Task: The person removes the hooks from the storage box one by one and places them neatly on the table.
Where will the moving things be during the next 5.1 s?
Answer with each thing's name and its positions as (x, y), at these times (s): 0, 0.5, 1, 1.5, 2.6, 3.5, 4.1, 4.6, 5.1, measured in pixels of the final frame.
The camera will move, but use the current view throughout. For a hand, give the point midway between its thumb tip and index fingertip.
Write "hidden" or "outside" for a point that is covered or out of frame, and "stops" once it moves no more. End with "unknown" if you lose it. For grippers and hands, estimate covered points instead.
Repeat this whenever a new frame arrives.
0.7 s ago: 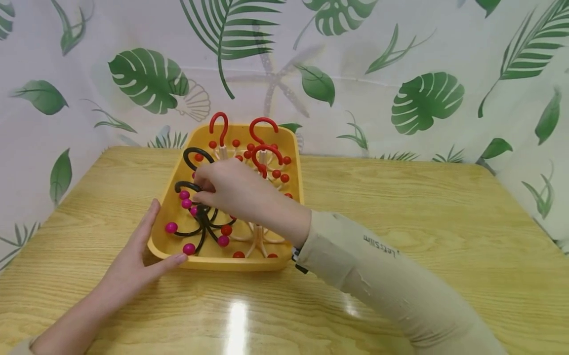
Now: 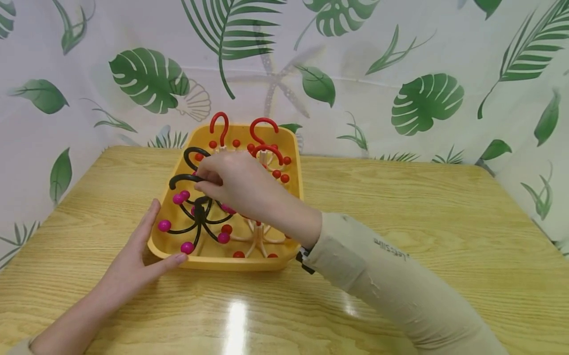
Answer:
black hook with pink beads: (200, 212) (190, 200) (219, 166) (251, 143) (327, 141) (331, 153) (328, 157) stops
right hand: (213, 187) (210, 168) (245, 133) (285, 108) (354, 113) (352, 129) (347, 136) (344, 136) (342, 138)

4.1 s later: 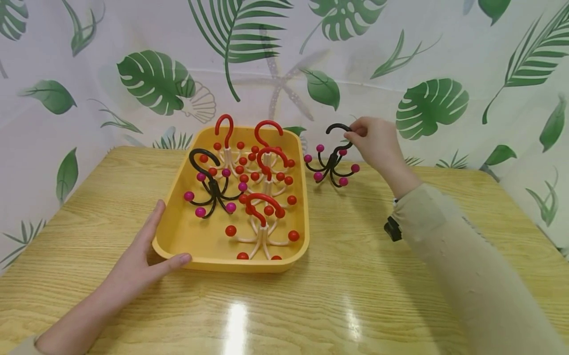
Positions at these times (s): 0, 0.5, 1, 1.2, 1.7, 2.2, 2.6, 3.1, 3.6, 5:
right hand: (351, 139) (348, 139) (347, 141) (346, 140) (348, 140) (348, 138) (347, 130) (313, 150) (286, 175) (264, 196)

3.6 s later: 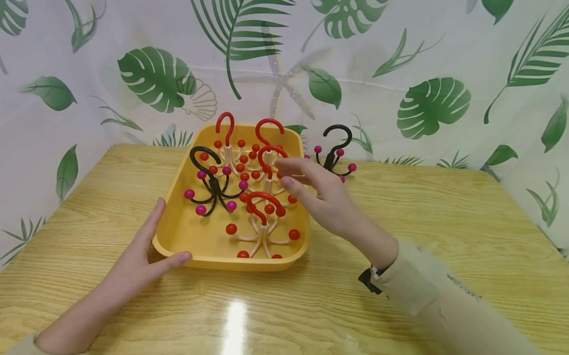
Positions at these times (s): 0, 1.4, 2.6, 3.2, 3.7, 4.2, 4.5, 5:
red and white hook with red beads: (263, 232) (263, 232) (261, 227) (260, 223) (267, 213) (287, 200) (307, 192) (345, 182)
right hand: (287, 173) (265, 194) (267, 193) (267, 187) (277, 171) (300, 157) (324, 148) (361, 137)

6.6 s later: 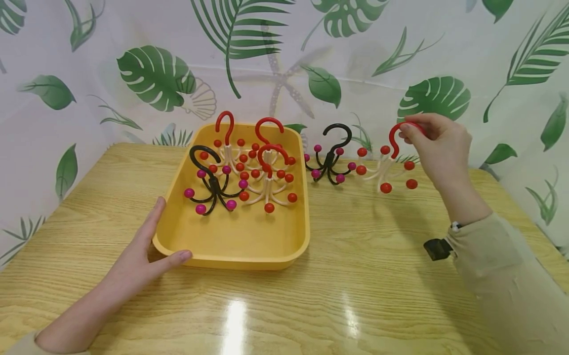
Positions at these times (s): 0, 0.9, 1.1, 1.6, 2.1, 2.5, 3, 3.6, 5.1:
red and white hook with red beads: (388, 165) (380, 168) (379, 168) (373, 168) stops
right hand: (401, 127) (391, 135) (389, 136) (385, 136) (383, 136) (384, 135) (383, 137) (382, 129) (265, 131)

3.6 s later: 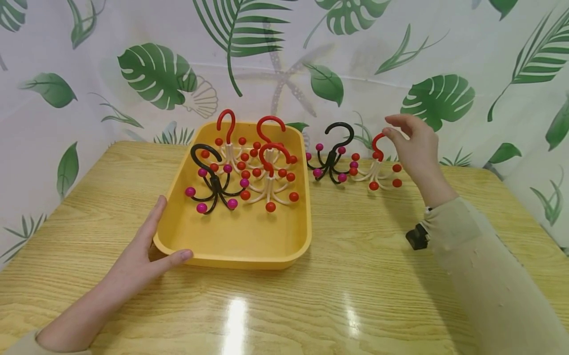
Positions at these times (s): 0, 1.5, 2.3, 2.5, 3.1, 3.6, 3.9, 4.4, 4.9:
black hook with pink beads: (215, 182) (215, 182) (215, 182) (215, 182) (215, 181) (212, 176) (207, 176) (221, 173) (258, 176)
right hand: (385, 128) (266, 130) (222, 131) (222, 139) (222, 154) (218, 147) (215, 142) (233, 133) (274, 134)

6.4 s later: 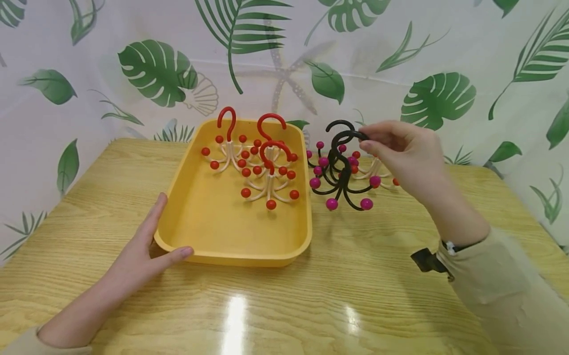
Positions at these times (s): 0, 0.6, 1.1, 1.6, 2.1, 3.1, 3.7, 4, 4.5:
black hook with pink beads: (345, 177) (344, 179) (340, 182) stops
right hand: (363, 142) (359, 150) (354, 154) (350, 155) (349, 156) (355, 159) stops

